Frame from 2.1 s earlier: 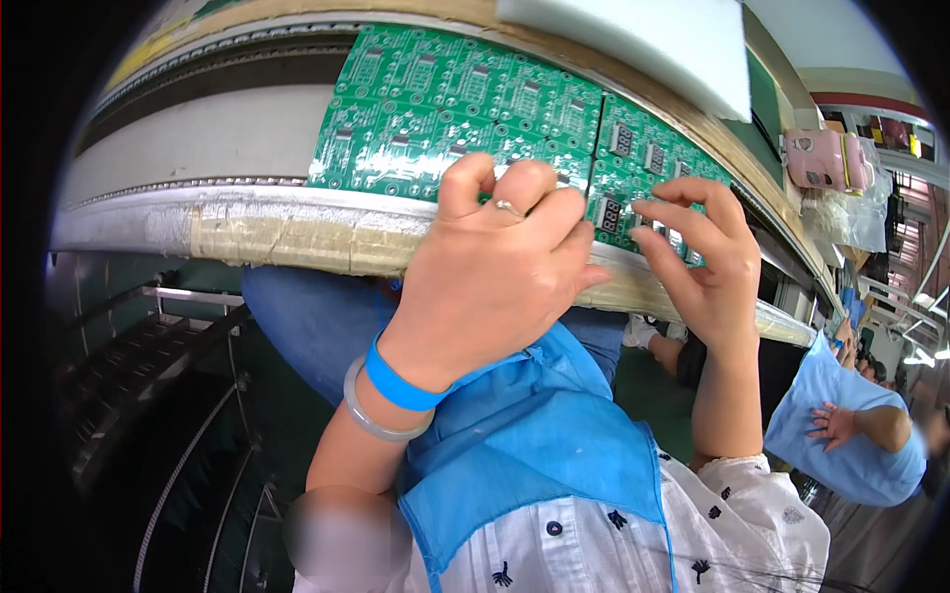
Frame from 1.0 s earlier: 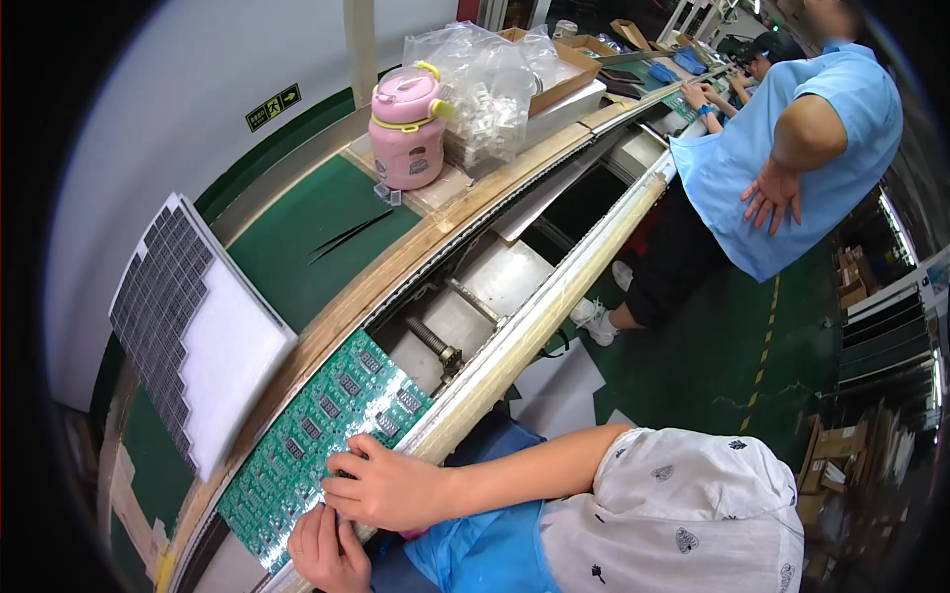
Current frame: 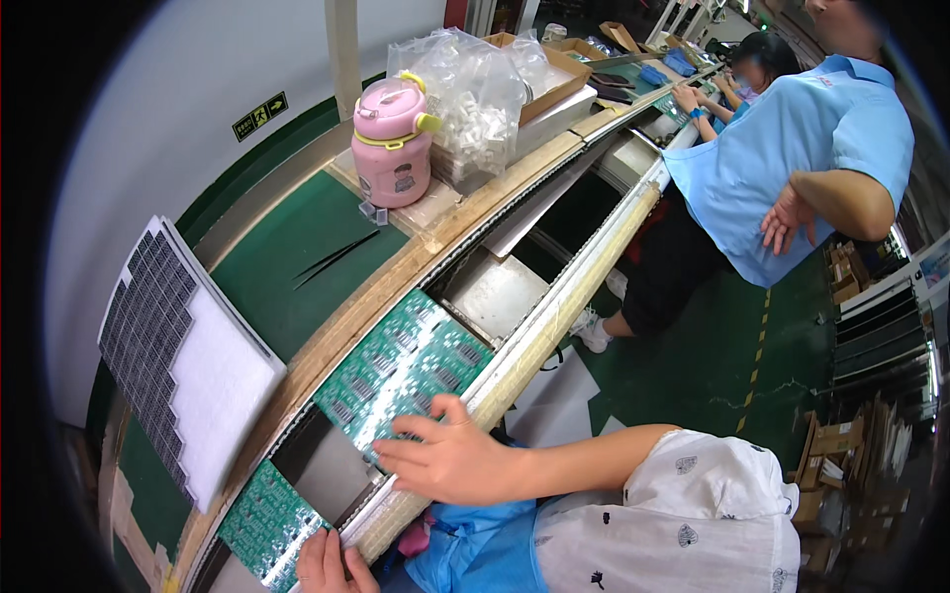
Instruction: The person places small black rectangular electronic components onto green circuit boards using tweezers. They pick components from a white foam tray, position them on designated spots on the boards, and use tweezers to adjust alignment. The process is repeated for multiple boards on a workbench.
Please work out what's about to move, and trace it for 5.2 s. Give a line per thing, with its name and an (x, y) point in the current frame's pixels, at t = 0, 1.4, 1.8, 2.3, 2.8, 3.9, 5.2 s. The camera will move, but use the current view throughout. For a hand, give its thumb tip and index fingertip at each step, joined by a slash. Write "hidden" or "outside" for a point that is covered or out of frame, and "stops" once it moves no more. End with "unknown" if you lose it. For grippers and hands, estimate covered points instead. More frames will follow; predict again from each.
green circuit board filled with displays: (404, 372) (503, 255) (503, 255) (503, 255) (503, 255) hidden hidden
mostly bare green circuit board: (273, 528) (288, 495) (293, 496) (299, 486) (294, 504) (294, 504) (312, 487)
small black and white digit display: hidden hidden hidden hidden hidden (251, 494) (328, 426)
left hand: (344, 551)/(330, 536) (383, 506)/(371, 493) (382, 502)/(370, 490) (390, 498)/(375, 485) (202, 495)/(181, 485) (241, 518)/(248, 491) (399, 511)/(361, 492)
right hand: (400, 487)/(389, 460) (468, 385)/(466, 381) (467, 386)/(468, 385) (478, 368)/(479, 366) (224, 427)/(210, 421) (260, 507)/(238, 505) (339, 436)/(318, 429)

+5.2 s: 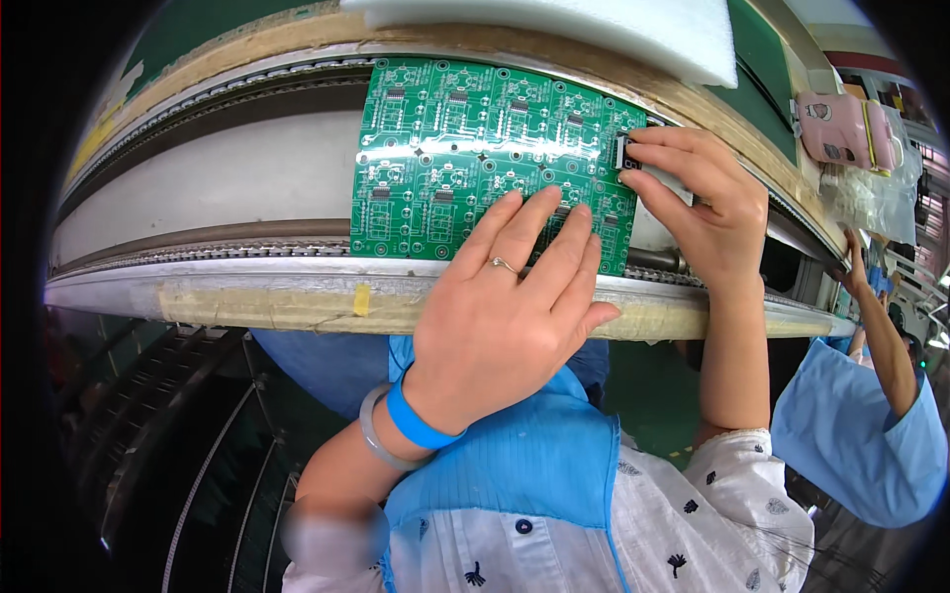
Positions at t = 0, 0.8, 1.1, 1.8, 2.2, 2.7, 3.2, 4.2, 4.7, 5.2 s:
mostly bare green circuit board: (499, 163) (509, 165) (521, 162) (511, 170) stops
small black and white digit display: (625, 153) (621, 153) (590, 154) (577, 150) (577, 150) (576, 150) (572, 148) (569, 154) (574, 153) (569, 158)
black tweezers: (766, 92) (766, 92) (766, 92) (766, 92) (766, 92) (766, 92) (766, 92) (766, 92) (726, 117) (662, 159)
left hand: (593, 310)/(586, 248) (594, 286)/(606, 232) (585, 171)/(622, 137) (576, 163)/(615, 149) (574, 161)/(616, 150) (573, 163)/(610, 154) (569, 160)/(605, 151) (569, 169)/(605, 151) (576, 169)/(614, 147) (565, 173)/(597, 150)
right hand: (627, 175)/(635, 147) (668, 171)/(683, 140) (624, 192)/(600, 163) (595, 200)/(576, 175) (592, 198)/(576, 174) (589, 198)/(576, 174) (587, 198)/(574, 176) (716, 148)/(714, 137) (769, 109)/(766, 98) (705, 145)/(705, 127)

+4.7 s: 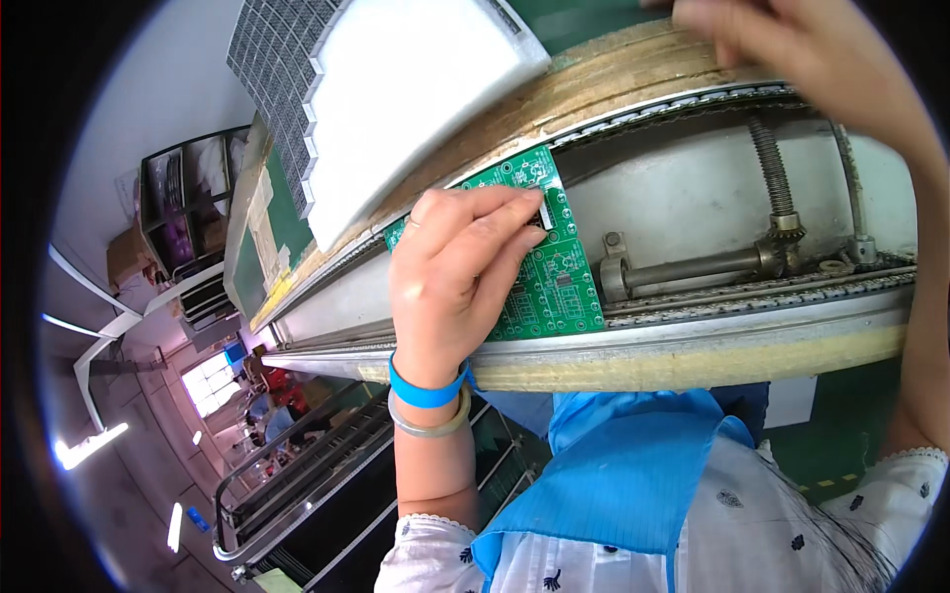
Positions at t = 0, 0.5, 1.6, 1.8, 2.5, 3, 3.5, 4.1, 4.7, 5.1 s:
black tweezers: (638, 48) (591, 177) (578, 177) (578, 175) (577, 176) (575, 203) (599, 174) (589, 183) (577, 191) (560, 202)
right hand: outside (642, 110)/(631, 84) (632, 122)/(632, 99) (633, 125)/(634, 102) (626, 132)/(631, 110) (636, 198)/(649, 181) (646, 151)/(660, 128) (641, 164)/(652, 135) (629, 164)/(640, 127) (587, 244)/(594, 220)

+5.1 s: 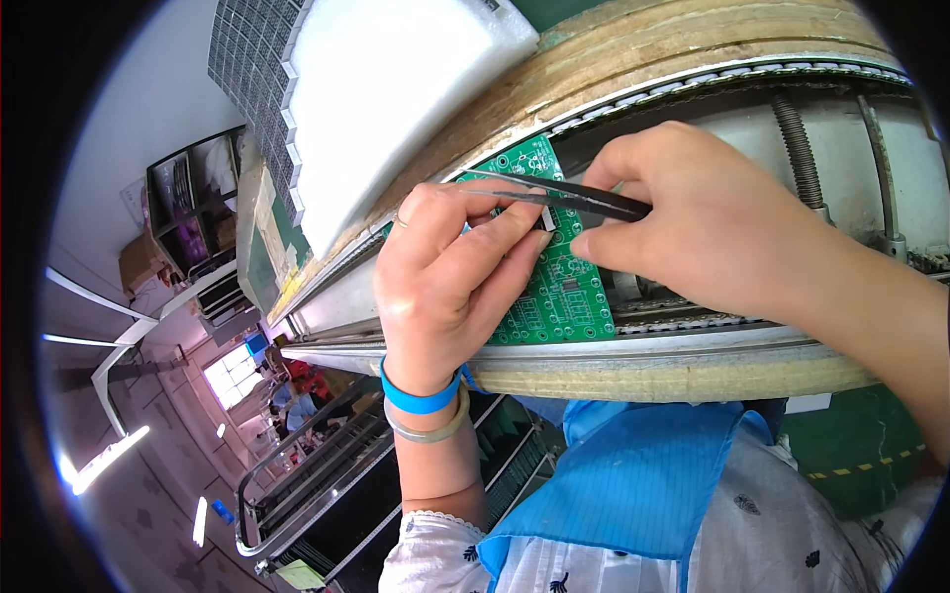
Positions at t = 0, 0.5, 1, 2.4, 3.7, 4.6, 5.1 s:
mostly bare green circuit board: (505, 249) (502, 249) (502, 248) (461, 285) stops
small black and white digit display: (540, 216) (539, 219) (535, 220) (455, 395) (485, 405) (486, 375) (519, 359)
black tweezers: (564, 194) (549, 189) (548, 195) (472, 263) (532, 314) outside hidden
left hand: (528, 236)/(531, 208) (529, 238)/(533, 209) (531, 238)/(523, 208) (399, 357)/(452, 352) (408, 358)/(476, 379) (411, 348)/(481, 362) (512, 362)/(502, 278)
right hand: (595, 242)/(603, 212) (577, 252)/(588, 239) (581, 251)/(602, 238) (448, 392)/(419, 367) (501, 384)/(456, 383) (523, 1)/outside (561, 387)/(472, 359)

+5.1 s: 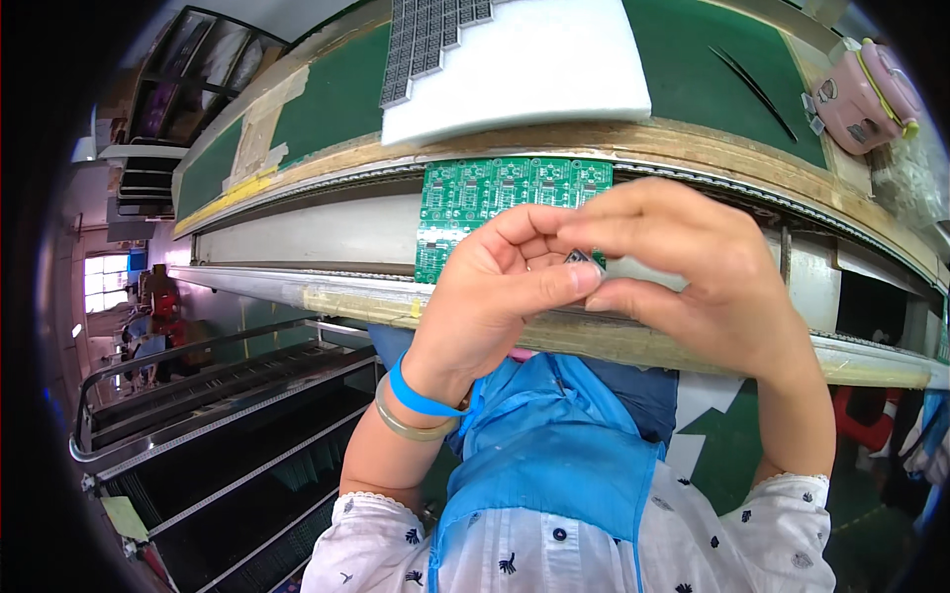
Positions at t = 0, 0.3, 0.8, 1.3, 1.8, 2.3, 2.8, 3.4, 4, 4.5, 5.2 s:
mostly bare green circuit board: (514, 222) (514, 222) (500, 218) (503, 219) (500, 218) (498, 219) (497, 219) (497, 219) (498, 221) (524, 220) (548, 215)
small black and white digit display: (583, 265) (584, 310) (643, 206) (623, 215) (622, 209) (623, 207) (622, 208) (623, 206) (616, 207) (582, 205) (574, 212)
left hand: (578, 265)/(582, 217) (607, 337)/(593, 234) (573, 321)/(563, 282) (575, 334)/(561, 294) (571, 335)/(560, 298) (571, 335)/(560, 300) (572, 334)/(558, 301) (577, 333)/(561, 299) (573, 334)/(559, 297) (555, 222)/(576, 185) (557, 228)/(577, 195)
right hand: (599, 298)/(576, 240) (601, 345)/(593, 309) (648, 236)/(647, 190) (629, 239)/(618, 205) (629, 228)/(618, 202) (633, 231)/(620, 203) (629, 229)/(620, 206) (631, 228)/(621, 204) (622, 234)/(613, 200) (607, 220)/(599, 225) (597, 224)/(592, 235)

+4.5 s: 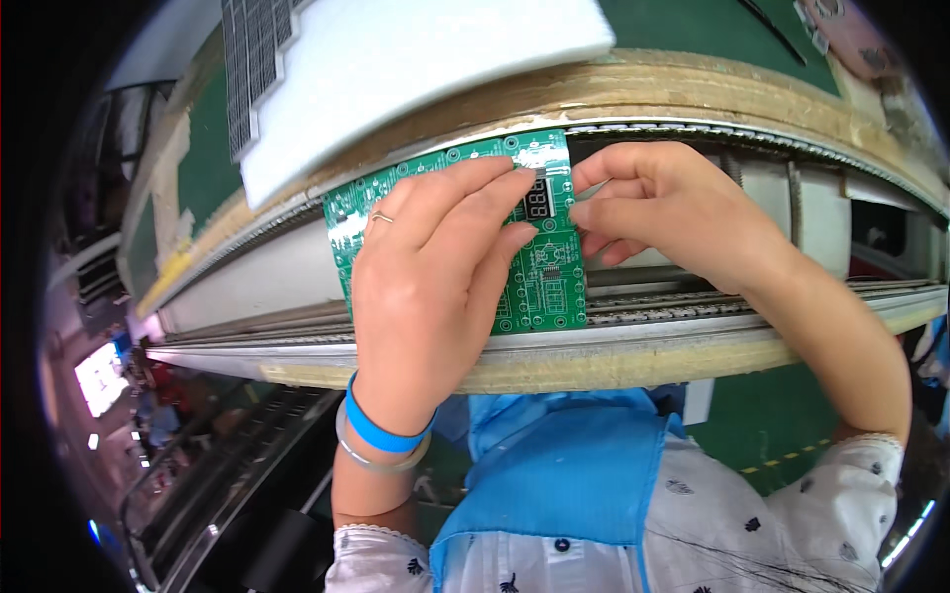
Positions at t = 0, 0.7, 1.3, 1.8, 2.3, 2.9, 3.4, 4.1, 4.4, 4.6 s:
mostly bare green circuit board: (463, 237) (496, 227) stops
black tweezers: (772, 30) hidden hidden hidden hidden hidden hidden hidden hidden (638, 154)
right hand: (576, 208)/(565, 205) (563, 218)/(559, 226) (563, 216)/(560, 228) (564, 214)/(565, 230) (562, 211)/(564, 233) (565, 207)/(561, 233) (548, 192)/(557, 224) (718, 9)/outside (764, 67)/(759, 37) (686, 163)/(674, 139)

